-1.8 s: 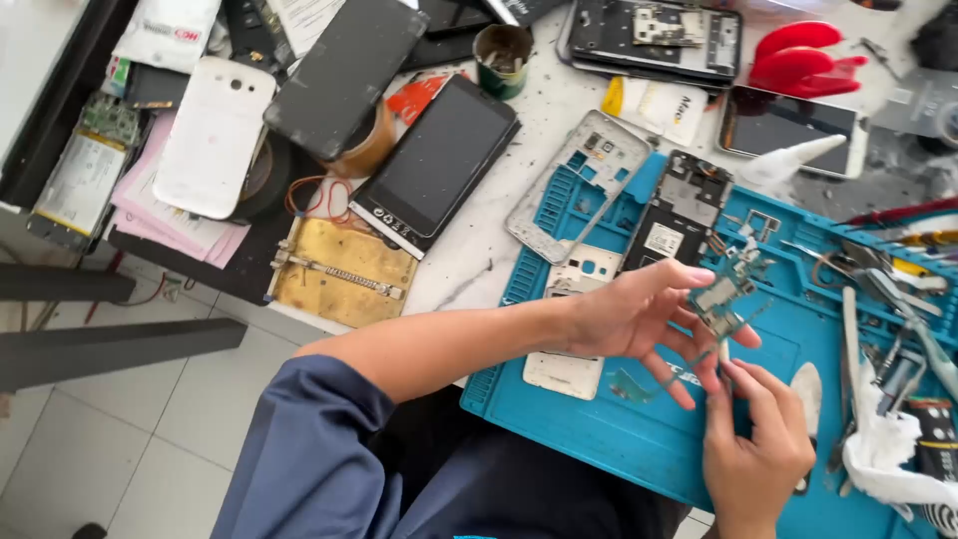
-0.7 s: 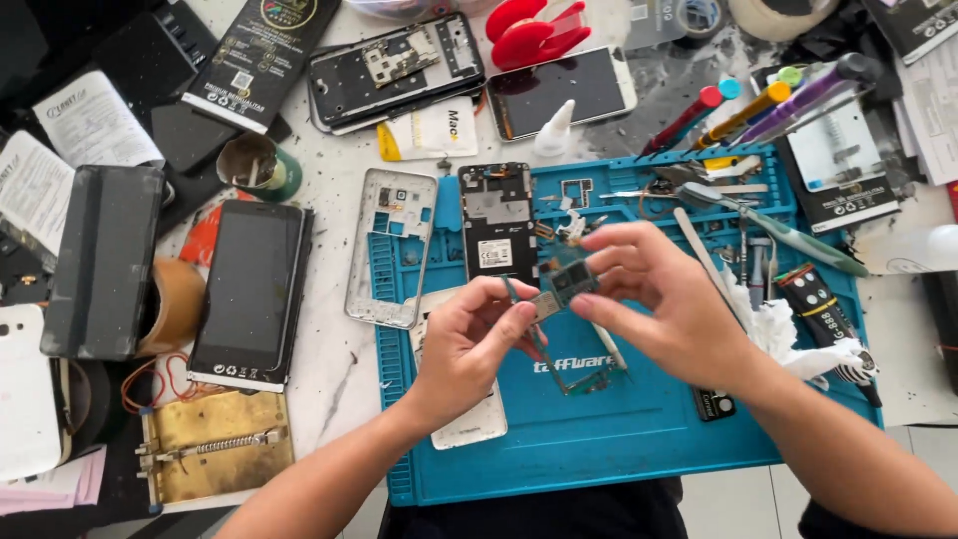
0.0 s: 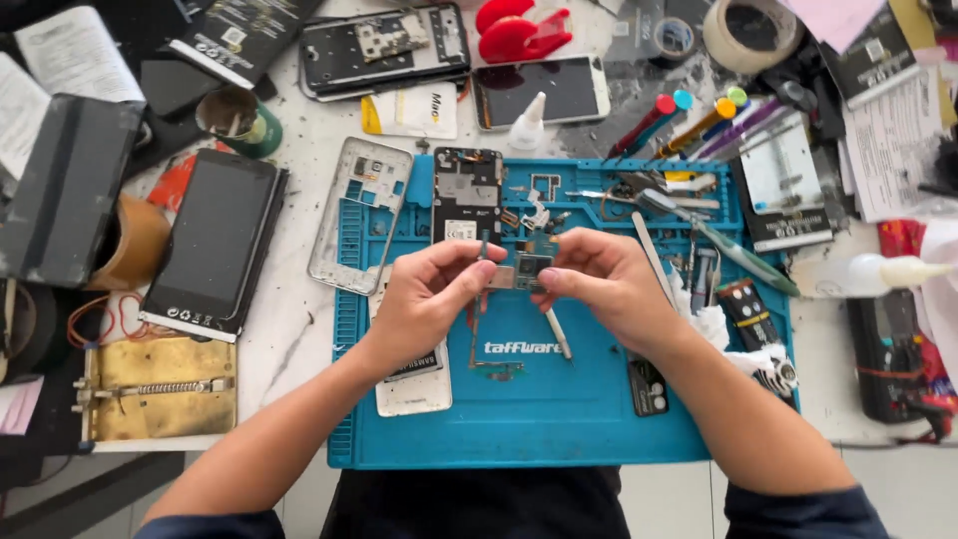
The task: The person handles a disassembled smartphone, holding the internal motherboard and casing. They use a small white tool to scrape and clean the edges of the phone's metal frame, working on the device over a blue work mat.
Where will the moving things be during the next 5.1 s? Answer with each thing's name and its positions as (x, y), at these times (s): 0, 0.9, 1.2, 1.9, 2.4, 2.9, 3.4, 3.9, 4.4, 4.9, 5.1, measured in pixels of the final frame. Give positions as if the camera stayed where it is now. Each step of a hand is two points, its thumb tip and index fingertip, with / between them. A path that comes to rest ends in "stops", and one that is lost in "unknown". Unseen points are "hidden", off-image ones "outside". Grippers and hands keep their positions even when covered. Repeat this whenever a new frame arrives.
teal phone motherboard: (519, 273) (568, 250) (572, 251) (612, 256) (594, 275) (586, 285) (534, 299) (521, 289) (521, 282) stops
black phone chassis with white label: (467, 210) (465, 220) (476, 219) (454, 257) (472, 280) (482, 288) (511, 299) (518, 302) stops
left hand: (487, 267)/(502, 254) (479, 252)/(430, 207) (469, 245)/(429, 185) (453, 274)/(491, 228) (470, 286)/(512, 261) (488, 296)/(520, 252) (496, 307)/(515, 265) (489, 306)/(531, 267) stops
right hand: (541, 275)/(535, 258) (593, 235)/(577, 230) (596, 237)/(580, 234) (607, 243)/(566, 224) (627, 319)/(536, 242) (603, 267)/(538, 273) (566, 284)/(564, 264) (561, 280)/(545, 252) stops

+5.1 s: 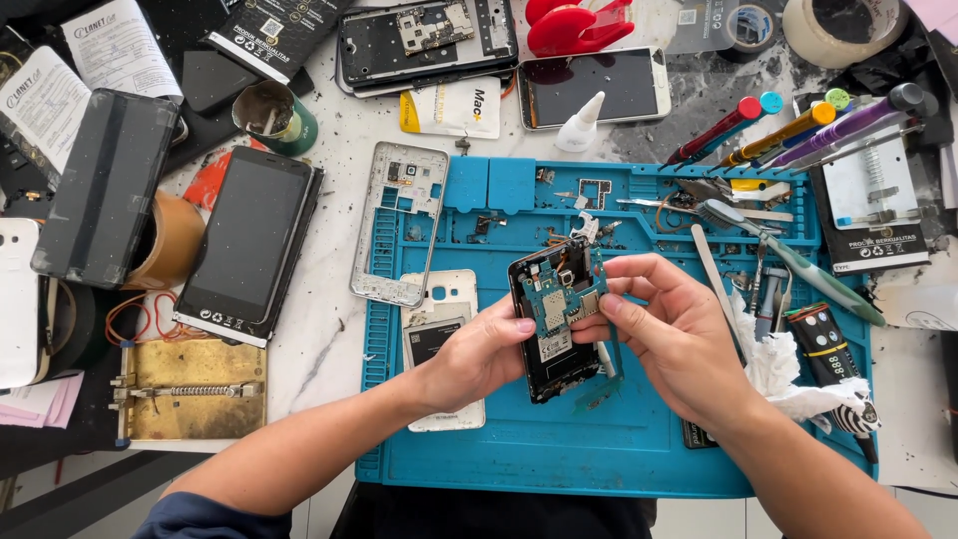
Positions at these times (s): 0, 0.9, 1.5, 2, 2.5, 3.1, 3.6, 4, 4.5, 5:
teal phone motherboard: (563, 299) (554, 296) (547, 285) (555, 298) (561, 311) (559, 312) (527, 278) (518, 288) (497, 261) (497, 243)
black phone chassis with white label: (558, 320) (556, 328) (547, 328) (552, 342) (553, 358) (546, 359) (530, 319) (526, 334) (517, 306) (521, 290)
left hand: (533, 323)/(577, 287) (536, 326)/(578, 299) (520, 296)/(560, 281) (527, 305)/(561, 264) (558, 336)/(587, 297) (555, 327)/(575, 300) (520, 291)/(534, 269) (535, 313)/(545, 304) (509, 279)/(525, 283) (502, 276)/(528, 271)
right hand: (610, 299)/(599, 270) (596, 312)/(590, 278) (592, 307)/(584, 272) (571, 323)/(576, 311) (573, 337)/(594, 358) (568, 356)/(581, 374) (563, 367)/(589, 388) (562, 376)/(603, 394) (570, 357)/(581, 384) (572, 355)/(592, 379)

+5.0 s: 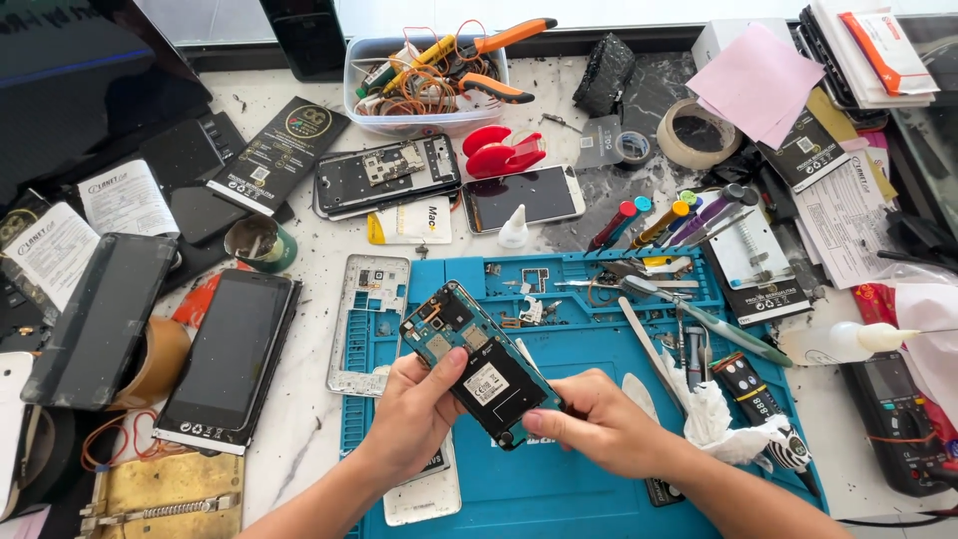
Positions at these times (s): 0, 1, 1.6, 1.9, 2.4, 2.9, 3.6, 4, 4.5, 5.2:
teal phone motherboard: (454, 328) (491, 318) (497, 329) (501, 320) (502, 320) (508, 320) (534, 329) (534, 335) (517, 364) (490, 401)
black phone chassis with white label: (477, 365) (503, 351) (507, 365) (509, 354) (507, 355) (509, 354) (528, 367) (525, 375) (516, 408) (492, 427)
left hand: (460, 355)/(483, 349) (529, 441)/(531, 427) (537, 460)/(553, 441) (527, 440)/(528, 446) (530, 434)/(514, 460) (525, 448)/(505, 454) (518, 443)/(506, 467) (515, 441)/(520, 455) (510, 446)/(519, 444) (470, 401)/(480, 392)
right hand: (525, 418)/(548, 439) (532, 417)/(550, 429) (536, 441)/(545, 444) (537, 436)/(515, 425) (527, 422)/(546, 447) (530, 426)/(554, 455) (539, 421)/(521, 420) (549, 399)/(518, 396) (541, 413)/(515, 418) (519, 433)/(503, 436)

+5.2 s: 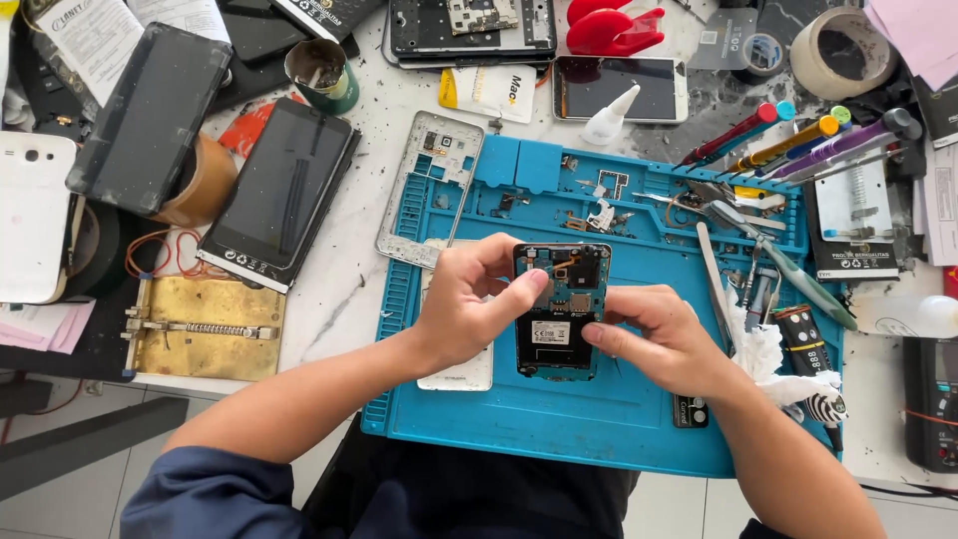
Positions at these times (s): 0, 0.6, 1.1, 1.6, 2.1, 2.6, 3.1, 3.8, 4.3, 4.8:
teal phone motherboard: (560, 284) (560, 289) (546, 305) (558, 324) (561, 331) (566, 330) (577, 308) (572, 243) (568, 250) (561, 261)
black phone chassis with white label: (557, 311) (556, 312) (541, 337) (549, 354) (558, 363) (564, 363) (570, 350) (568, 287) (563, 287) (554, 295)
left hand: (542, 280)/(549, 274) (536, 273)/(548, 271) (528, 279)/(528, 294) (548, 305)/(537, 323) (544, 292)/(529, 325) (543, 292)/(529, 334) (576, 294)/(571, 319) (527, 249)/(561, 233) (533, 251)/(557, 235) (529, 253)/(552, 257)
right hand: (584, 322)/(565, 323) (584, 326)/(556, 317) (569, 356)/(557, 363) (581, 320)/(563, 339) (585, 323)/(591, 361) (596, 310)/(581, 344) (618, 285)/(586, 318) (600, 291)/(583, 312) (594, 297)/(586, 318) (583, 310)/(578, 329)

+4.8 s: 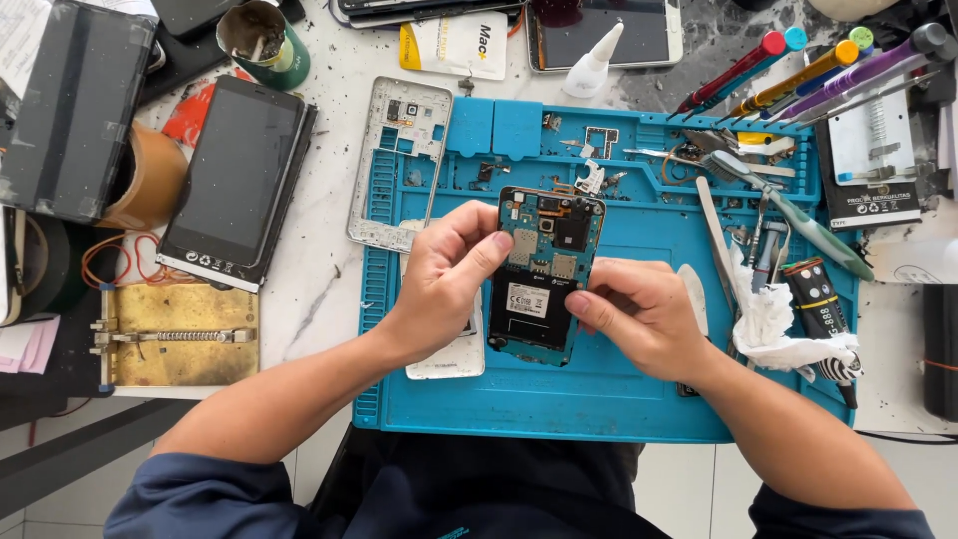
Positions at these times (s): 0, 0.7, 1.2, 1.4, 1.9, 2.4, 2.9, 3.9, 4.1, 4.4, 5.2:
teal phone motherboard: (546, 238) (534, 192) (535, 210) (519, 228) stops
black phone chassis with white label: (542, 275) (539, 242) (544, 257) (528, 269) (526, 281) stops
silver phone mid-frame: (400, 165) (400, 165) (400, 165) (400, 165) (401, 153) (523, 208) (632, 243) (573, 213) (572, 214) (572, 215) (534, 209)
left hand: (510, 233)/(536, 235) (542, 249)/(556, 250) (313, 171)/(246, 181) (416, 172)/(338, 105) (405, 158)/(368, 120) (495, 206)/(506, 187) (552, 212)/(552, 160) (520, 193)/(527, 151) (520, 189)/(527, 147) (520, 186)/(530, 143) (550, 202)/(598, 190)
right hand: (574, 290)/(571, 310) (573, 270)/(557, 268) (575, 294)/(562, 281) (562, 307)/(560, 255) (565, 281)/(567, 263) (576, 305)/(569, 235) (591, 315)/(556, 267) (639, 216)/(602, 217) (632, 218)/(602, 220) (627, 220)/(598, 224) (648, 223)/(638, 219)

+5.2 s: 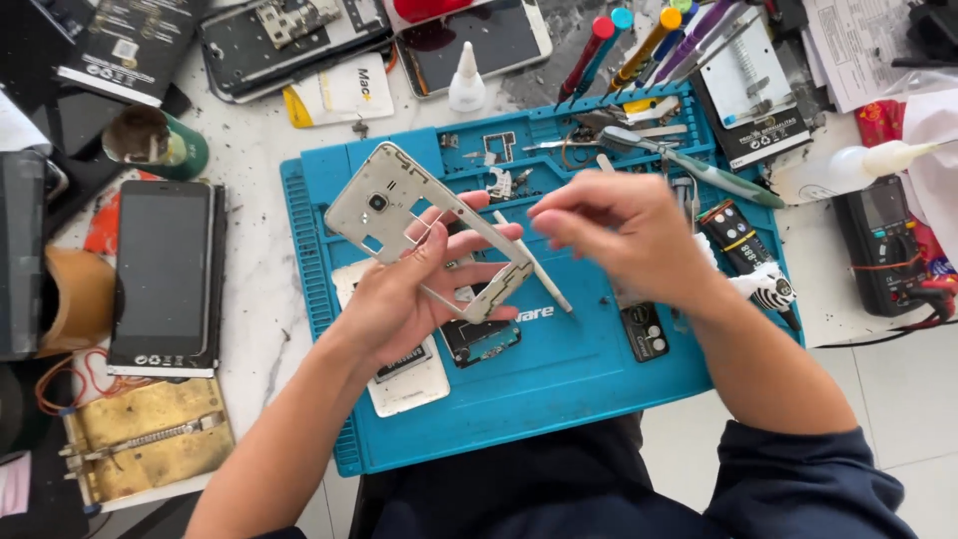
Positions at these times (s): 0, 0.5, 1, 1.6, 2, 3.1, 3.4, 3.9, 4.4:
silver phone mid-frame: (428, 234) (377, 224) (332, 205) (340, 183) (347, 199) (333, 199) (348, 210) (356, 219) (353, 219)
white-handled scraping tool: (534, 264) (543, 251) (628, 255) (592, 237) (594, 260) (605, 244) stops
left hand: (440, 224)/(491, 197) (464, 279)/(450, 188) (434, 248)/(409, 158) (435, 226)/(405, 148) (442, 244)/(419, 168) (440, 252)/(441, 189) (447, 247)/(440, 187) (447, 245)/(436, 188) (443, 245)/(431, 185)
right hand: (538, 218)/(530, 215) (564, 304)/(558, 286) (521, 256)/(525, 251) (494, 234)/(504, 216) (499, 244)/(507, 229) (503, 234)/(495, 225) (505, 224)/(501, 216) stops

